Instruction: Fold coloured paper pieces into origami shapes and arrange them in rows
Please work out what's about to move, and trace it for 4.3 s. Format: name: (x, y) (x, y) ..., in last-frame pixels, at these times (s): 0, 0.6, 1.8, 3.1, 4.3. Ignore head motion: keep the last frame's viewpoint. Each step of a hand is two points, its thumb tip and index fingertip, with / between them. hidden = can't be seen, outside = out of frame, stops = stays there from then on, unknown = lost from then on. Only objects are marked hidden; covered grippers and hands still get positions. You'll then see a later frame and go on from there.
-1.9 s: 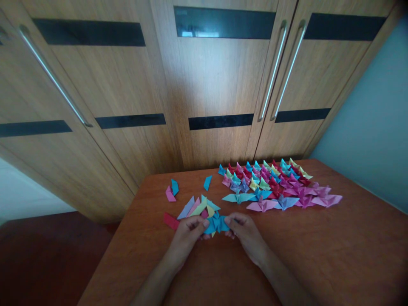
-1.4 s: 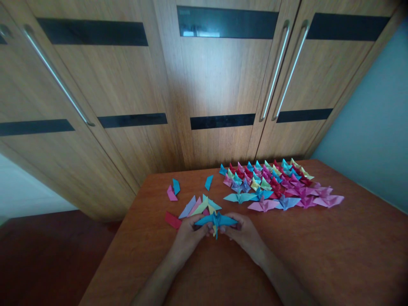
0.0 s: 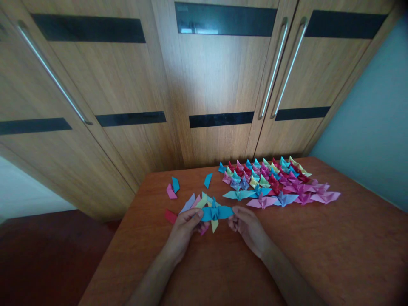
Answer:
blue origami crane: (215, 212) (215, 211) (240, 204) stops
left hand: (205, 212)/(207, 222) (206, 213)/(209, 223) (211, 216)/(215, 224) (183, 210)/(184, 202) (197, 234)/(207, 225)
right hand: (234, 208)/(232, 220) (219, 225)/(219, 229) (245, 211)/(248, 217) (225, 230)/(221, 221) (226, 233)/(218, 225)

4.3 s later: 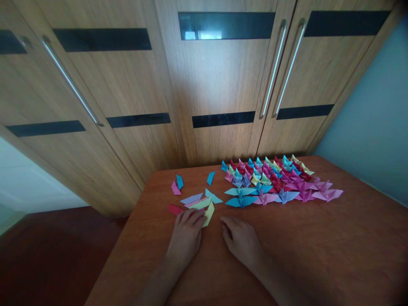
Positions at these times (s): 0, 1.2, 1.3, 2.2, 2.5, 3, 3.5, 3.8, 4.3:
yellow paper boat: (209, 213) (219, 226) (221, 226) (250, 217) (250, 215) (250, 214) stops
left hand: (199, 227)/(209, 219) (211, 229)/(217, 232) (213, 231)/(217, 235) (239, 215)/(243, 216) (243, 232)/(247, 221) (259, 245)/(255, 225) stops
right hand: (228, 227)/(220, 220) (224, 228)/(221, 228) (223, 227)/(226, 236) (259, 230)/(259, 235) stops

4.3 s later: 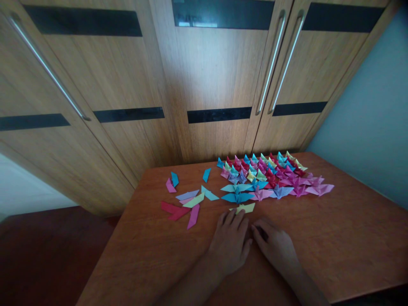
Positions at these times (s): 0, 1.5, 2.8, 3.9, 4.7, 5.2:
pale green paper boat: (194, 201) (208, 204) (212, 209) (267, 215) (268, 205) (268, 205)
left hand: (253, 240)/(252, 221) (194, 213)/(200, 202) (207, 210)/(209, 209) (280, 257)/(277, 231) (287, 245)/(278, 218) (288, 245)/(280, 218)
right hand: (255, 228)/(254, 233) (220, 227)/(220, 232) (220, 221)/(220, 226) (276, 216)/(279, 227) (278, 220)/(277, 223) (280, 220)/(276, 221)

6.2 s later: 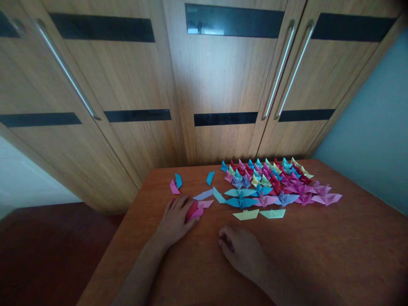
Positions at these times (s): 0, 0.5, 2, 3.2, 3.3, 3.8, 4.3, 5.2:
red paper boat: (192, 210) (185, 211) (217, 218) (296, 212) (296, 213) (298, 212) (299, 212) (301, 211)
left hand: (196, 217)/(195, 201) (188, 209)/(193, 203) (211, 219)/(213, 225) (209, 220)/(211, 227) (209, 221)/(211, 226) (209, 220)/(212, 226) (209, 220)/(211, 226) (174, 207)/(171, 196)
right hand: (225, 242)/(223, 243) (212, 229)/(207, 218) (225, 213)/(221, 224) (305, 212)/(313, 222) (305, 211)/(312, 221) (306, 210)/(313, 218) (310, 209)/(314, 216) (216, 234)/(222, 245)

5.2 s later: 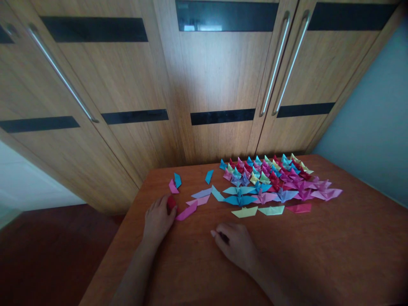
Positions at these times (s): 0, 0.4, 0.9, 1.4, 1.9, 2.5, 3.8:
red paper boat: (171, 201) (177, 198) (177, 202) (199, 200) (211, 215) (216, 218) (333, 211)
left hand: (174, 206)/(171, 196) (177, 202)/(175, 196) (176, 204)/(179, 200) (202, 205)/(205, 201) (213, 220)/(213, 219) (218, 221)/(219, 227) (210, 215)/(212, 219)
right hand: (215, 232)/(221, 242) (216, 230)/(221, 241) (216, 229)/(221, 240) (218, 225)/(216, 222) (224, 221)/(223, 230) (221, 221)/(219, 222) (340, 210)/(348, 216)

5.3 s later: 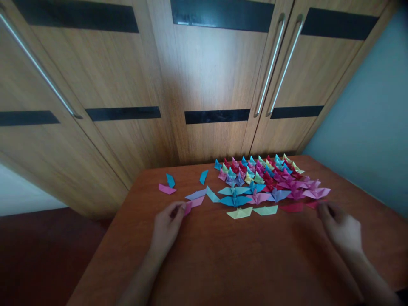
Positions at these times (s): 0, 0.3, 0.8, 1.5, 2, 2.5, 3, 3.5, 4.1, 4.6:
magenta paper boat: (187, 208) (184, 211) (182, 210) (205, 227) (207, 221) (209, 222) (209, 221) (213, 222) (317, 221) (310, 214)
left hand: (186, 207)/(188, 207) (186, 213)/(187, 204) (182, 214)/(186, 206) (210, 232)/(213, 222) (208, 225)/(208, 224) (209, 225)/(210, 225) (208, 224)/(212, 221) (209, 224)/(210, 227) (209, 228)/(213, 231) (209, 227)/(212, 232)
right hand: (316, 204)/(316, 210) (244, 215)/(244, 224) (212, 229)/(208, 234) (213, 223)/(212, 224) (218, 218)/(217, 222) (213, 223)/(210, 225) (219, 217)/(214, 219) (224, 219)/(222, 222) (322, 222)/(328, 227) (317, 213)/(323, 218)

